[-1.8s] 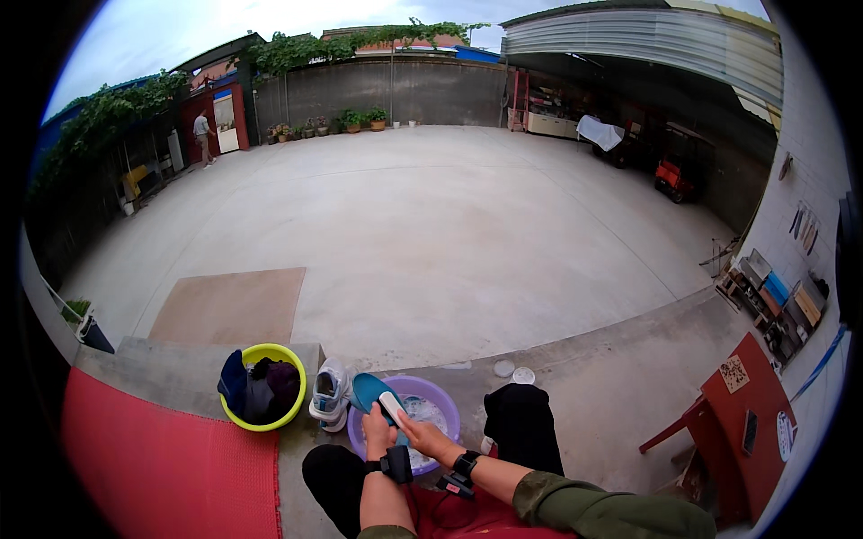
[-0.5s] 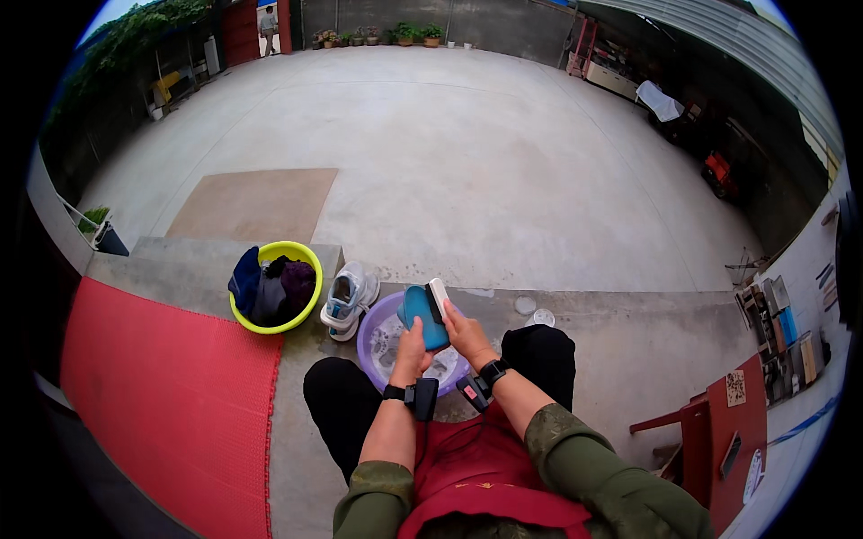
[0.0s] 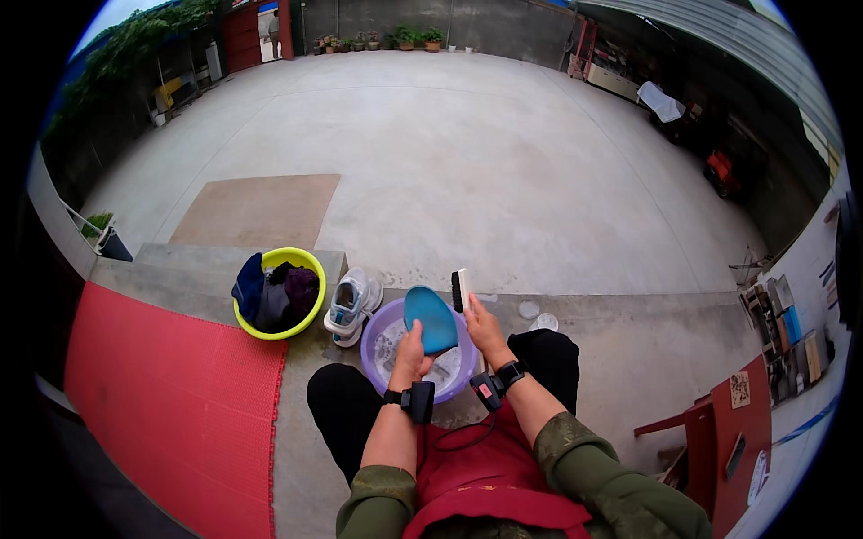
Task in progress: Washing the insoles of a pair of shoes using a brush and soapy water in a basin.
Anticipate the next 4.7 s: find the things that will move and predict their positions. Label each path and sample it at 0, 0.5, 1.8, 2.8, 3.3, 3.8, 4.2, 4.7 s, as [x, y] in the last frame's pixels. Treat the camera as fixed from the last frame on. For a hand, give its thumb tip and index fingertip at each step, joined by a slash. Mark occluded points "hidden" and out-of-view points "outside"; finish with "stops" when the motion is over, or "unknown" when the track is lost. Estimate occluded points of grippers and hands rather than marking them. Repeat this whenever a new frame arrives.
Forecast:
blue insole: [430, 319] [422, 332] [447, 315] [442, 352] [442, 353] [445, 346] [449, 337] [450, 339]
white scrub brush with black bristles: [462, 295] [426, 312] [467, 299] [443, 293] [442, 292] [452, 290] [462, 282] [453, 287]
left hand: [414, 315]/[430, 314] [431, 329]/[433, 318] [451, 338]/[444, 313] [430, 316]/[436, 320] [424, 311]/[438, 320] [425, 314]/[438, 317] [439, 331]/[447, 318] [440, 328]/[444, 324]
right hand: [464, 307]/[469, 289] [441, 330]/[438, 309] [445, 320]/[466, 295] [446, 315]/[452, 287] [447, 310]/[447, 288] [452, 303]/[454, 285] [462, 297]/[464, 279] [461, 299]/[463, 283]

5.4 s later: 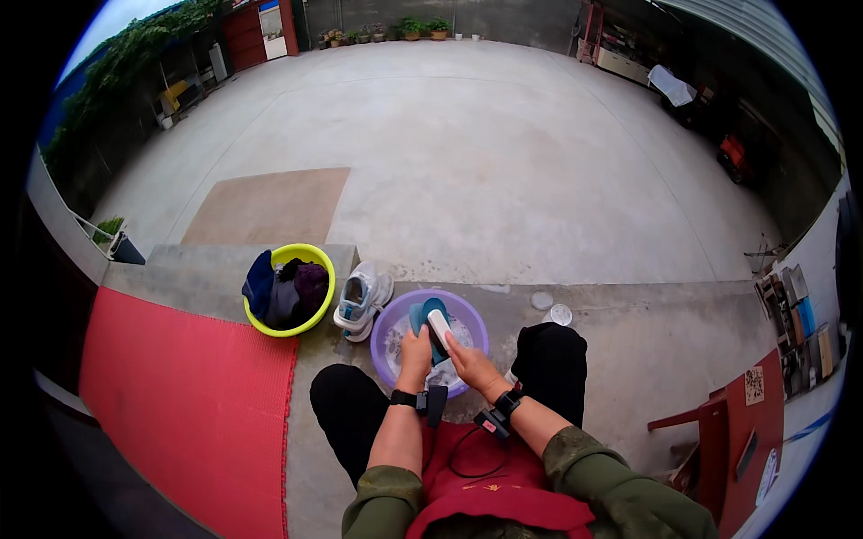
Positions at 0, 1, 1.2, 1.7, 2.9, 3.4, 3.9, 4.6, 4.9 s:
blue insole: [426, 323] [456, 332] [458, 340] [454, 342] [446, 340] [425, 339] [451, 340] [433, 327] [434, 330]
white scrub brush with black bristles: [441, 329] [478, 285] [465, 289] [482, 283] [461, 307] [422, 330] [471, 294] [474, 317] [470, 309]
left hand: [423, 322]/[426, 326] [445, 322]/[448, 324] [444, 324]/[449, 325] [411, 316]/[449, 318] [430, 326]/[442, 322] [405, 321]/[421, 318] [425, 321]/[444, 318] [437, 331]/[439, 323] [437, 330]/[442, 323]
right hand: [450, 347]/[447, 324] [479, 302]/[484, 282] [470, 311]/[478, 286] [477, 302]/[488, 281] [461, 324]/[463, 306] [433, 354]/[430, 333] [472, 310]/[480, 290] [463, 335]/[477, 314] [462, 330]/[474, 305]

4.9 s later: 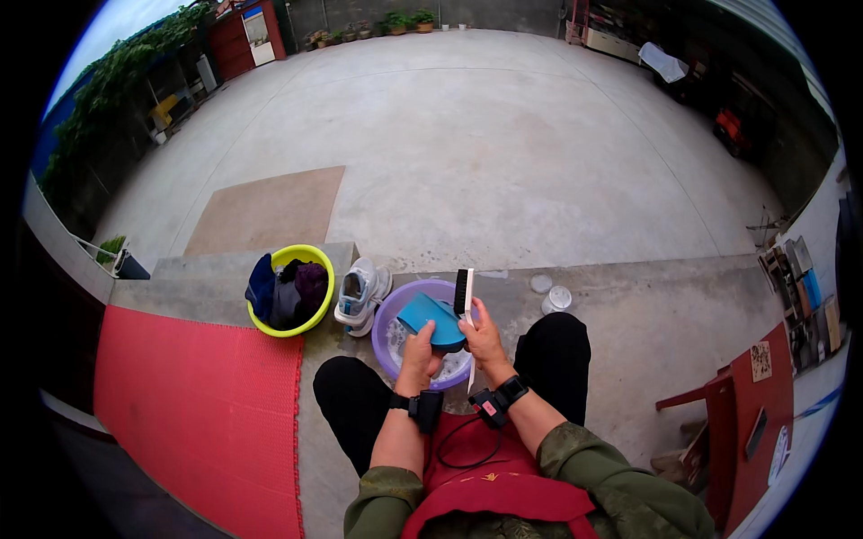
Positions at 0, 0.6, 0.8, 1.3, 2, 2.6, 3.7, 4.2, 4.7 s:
blue insole: [431, 319] [414, 310] [435, 314] [424, 315] [412, 306] [409, 309] [438, 320] [444, 323] [446, 313]
white scrub brush with black bristles: [465, 296] [444, 322] [448, 296] [437, 298] [439, 323] [434, 312] [452, 300] [454, 284] [466, 272]
left hand: [434, 320]/[439, 312] [432, 322]/[434, 316] [446, 327]/[449, 320] [429, 317]/[437, 313] [415, 314]/[428, 314] [416, 313]/[425, 308] [436, 317]/[442, 312] [438, 318]/[449, 313] [396, 320]/[406, 319]
right hand: [458, 318]/[469, 293] [462, 342]/[461, 321] [459, 315]/[456, 294] [448, 321]/[443, 302] [448, 344]/[442, 324] [446, 336]/[438, 316] [459, 319]/[457, 299] [459, 303]/[461, 279] [464, 302]/[473, 268]

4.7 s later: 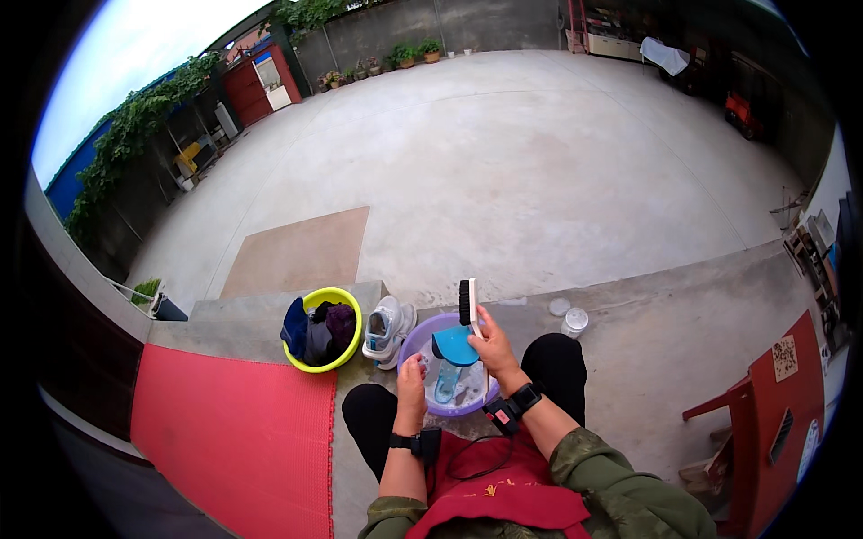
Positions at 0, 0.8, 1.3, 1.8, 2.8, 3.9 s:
blue insole: [454, 346] [439, 319] [445, 315] [447, 325] [414, 322] [434, 336]
white scrub brush with black bristles: [471, 307] [467, 342] [468, 311] [445, 282] [434, 344] [439, 307]
left hand: [410, 354]/[421, 352] [435, 309]/[455, 300] [436, 303]/[457, 300] [428, 314]/[448, 311] [399, 314]/[425, 309] [414, 318]/[437, 312]
right hand: [470, 335]/[477, 303] [482, 367]/[475, 346] [479, 334]/[474, 312] [457, 303]/[451, 283] [446, 356]/[437, 338] [451, 328]/[444, 306]

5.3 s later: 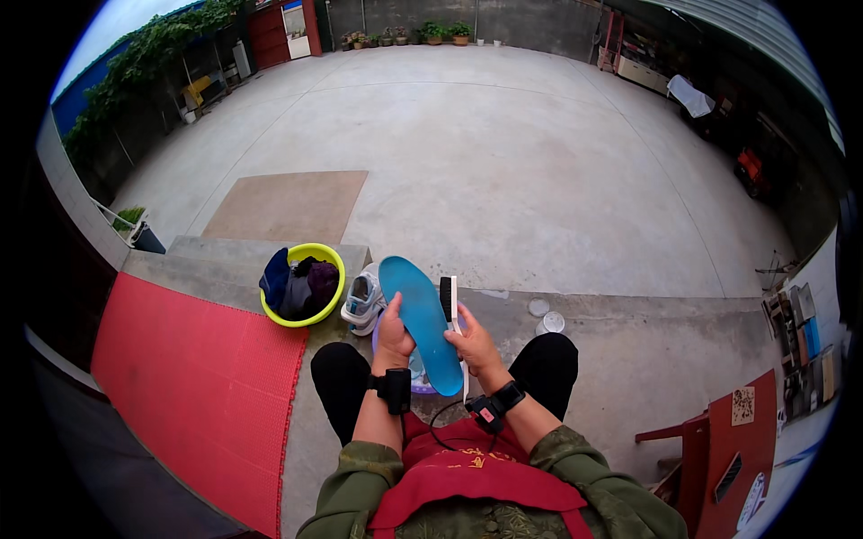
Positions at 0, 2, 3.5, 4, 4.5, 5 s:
white scrub brush with black bristles: [450, 305] [404, 307] [416, 301] [419, 319] [433, 285] [426, 285]
left hand: [396, 289]/[417, 284] [398, 296]/[424, 292] [398, 293]/[410, 287] [399, 293]/[414, 296] [413, 297]/[429, 297] [410, 298]/[424, 296]
right hand: [445, 328]/[457, 301] [418, 320]/[418, 296] [424, 327]/[425, 302] [426, 334]/[426, 311] [435, 309]/[437, 286] [432, 313]/[435, 290]

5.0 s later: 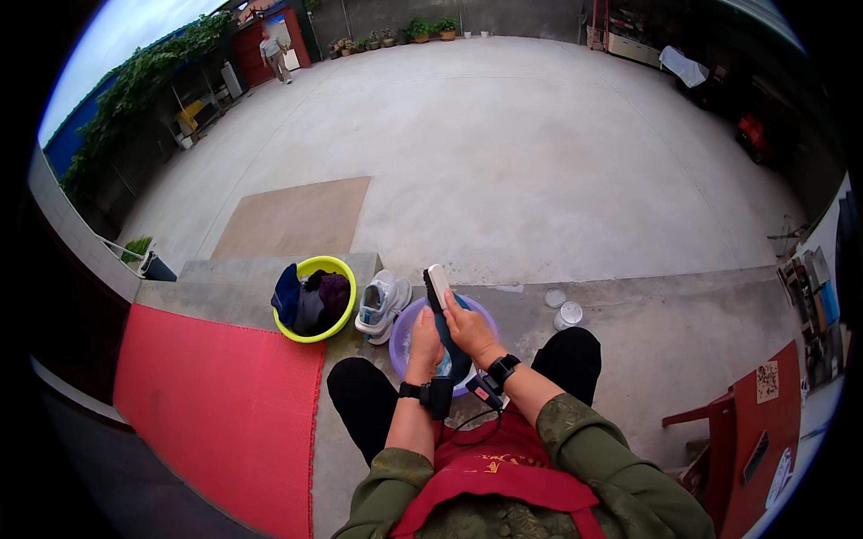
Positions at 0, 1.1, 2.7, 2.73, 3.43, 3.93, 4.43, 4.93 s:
blue insole: [446, 334] [439, 334] [416, 317] [416, 317] [453, 329] [433, 326] [430, 324] [442, 320]
white scrub brush with black bristles: [438, 288] [461, 303] [426, 332] [427, 337] [452, 292] [460, 315] [453, 317] [451, 294]
left hand: [424, 303]/[438, 299] [426, 317]/[436, 308] [411, 305]/[422, 302] [402, 305]/[413, 302] [436, 309]/[445, 305] [401, 301]/[419, 292] [419, 313]/[431, 307] [429, 310]/[448, 307]
right hand: [448, 317]/[448, 292] [468, 327]/[475, 302] [442, 337]/[439, 316] [437, 350]/[432, 328] [457, 311]/[457, 290] [463, 332]/[467, 313] [459, 339]/[463, 313] [458, 313]/[456, 294]

